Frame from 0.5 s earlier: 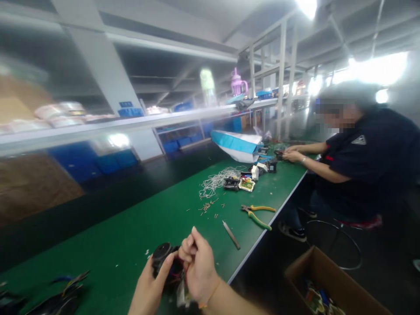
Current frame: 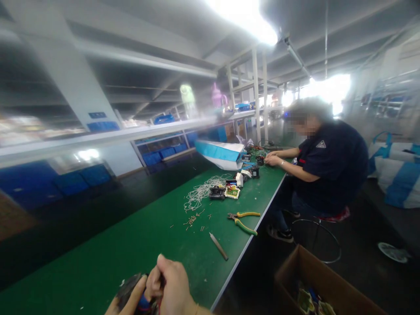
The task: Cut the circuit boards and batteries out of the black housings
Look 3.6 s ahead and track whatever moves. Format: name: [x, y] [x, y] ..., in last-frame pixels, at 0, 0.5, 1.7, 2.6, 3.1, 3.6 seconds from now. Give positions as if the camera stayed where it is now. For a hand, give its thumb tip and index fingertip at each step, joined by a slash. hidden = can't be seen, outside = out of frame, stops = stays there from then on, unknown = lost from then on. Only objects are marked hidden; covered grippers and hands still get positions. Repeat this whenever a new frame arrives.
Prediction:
black housing with blue battery: [127, 307] outside [128, 302] [132, 303] [131, 299] outside
white cover with circuit board: outside outside [168, 297] [168, 297] [168, 297] outside
right hand: [162, 258]/[154, 285] [145, 277]/outside outside [133, 314]/outside outside [167, 260]/[171, 286]

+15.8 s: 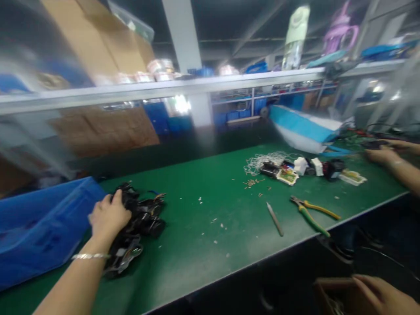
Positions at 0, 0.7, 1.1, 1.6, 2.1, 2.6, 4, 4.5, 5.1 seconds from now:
black housing with blue battery: [287, 166] [287, 166] [288, 164] [227, 199] [209, 236] [205, 250] [224, 255] stops
white cover with circuit board: [287, 177] [289, 176] [302, 163] [251, 182] [233, 208] [243, 213] [233, 218] [228, 216] [227, 216]
slim metal blade tool: [274, 219] [274, 219] [274, 219] [274, 219] [274, 219] [274, 219] [274, 219] [255, 214] [231, 223]
left hand: [135, 205]/[123, 191] [235, 261]/[253, 234] [229, 266]/[244, 241] [219, 232]/[195, 197] [213, 255]/[213, 226] [202, 233]/[212, 238] [230, 222]/[228, 222] [223, 218]/[220, 218] [223, 218]/[221, 217]

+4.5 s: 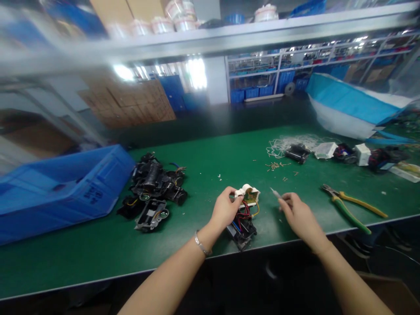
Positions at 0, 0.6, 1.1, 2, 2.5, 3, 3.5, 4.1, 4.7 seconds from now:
black housing with blue battery: [242, 230] [242, 230] [242, 230] [242, 230] [242, 230] [242, 230] [242, 230] [242, 226] [236, 216]
white cover with circuit board: [248, 195] [248, 194] [248, 195] [248, 194] [252, 200] [249, 198] [251, 199] [277, 205] [271, 210]
slim metal blade tool: [279, 197] [253, 202] [253, 203] [255, 211] [263, 182] [305, 177] [302, 184] stops
left hand: [243, 196]/[239, 196] [243, 196]/[241, 195] [244, 198]/[240, 197] [243, 198]/[241, 197] [243, 207]/[248, 202] [244, 203]/[245, 199] [247, 205]/[245, 193] [242, 245]/[247, 204] [232, 196]/[240, 204]
right hand: [281, 201]/[280, 200] [254, 206]/[249, 197] [254, 205]/[250, 200] [256, 209]/[256, 221] [257, 185]/[257, 189] [291, 182]/[302, 170] [260, 203]/[254, 195] [281, 191]/[275, 188] [272, 197]/[268, 194]

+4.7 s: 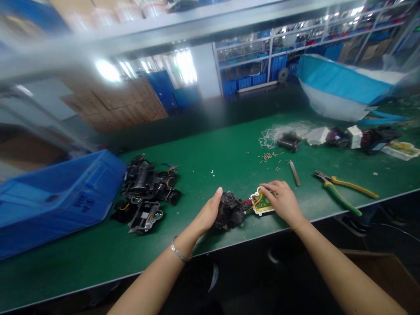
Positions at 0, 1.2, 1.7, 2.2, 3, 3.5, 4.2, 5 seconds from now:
black housing with blue battery: [229, 212] [220, 201] [218, 203] [216, 205] [215, 206] [215, 207] [216, 205] [215, 202]
white cover with circuit board: [264, 202] [251, 204] stops
yellow and green cutting pliers: [339, 187] [329, 202] [249, 234] [239, 233] [240, 230] [239, 223] [252, 217] [292, 198]
left hand: [222, 192]/[232, 199] [233, 212]/[221, 191] [229, 218]/[218, 193] [226, 222]/[216, 194] [227, 225]/[216, 195] [227, 226]/[216, 196] [225, 220]/[215, 194] [214, 214]/[213, 188]
right hand: [263, 189]/[260, 187] [330, 202]/[316, 202] [250, 232]/[242, 244] [240, 228]/[231, 231] [238, 226]/[235, 236] [238, 229]/[235, 217] [252, 219]/[246, 222] [222, 206]/[228, 204]

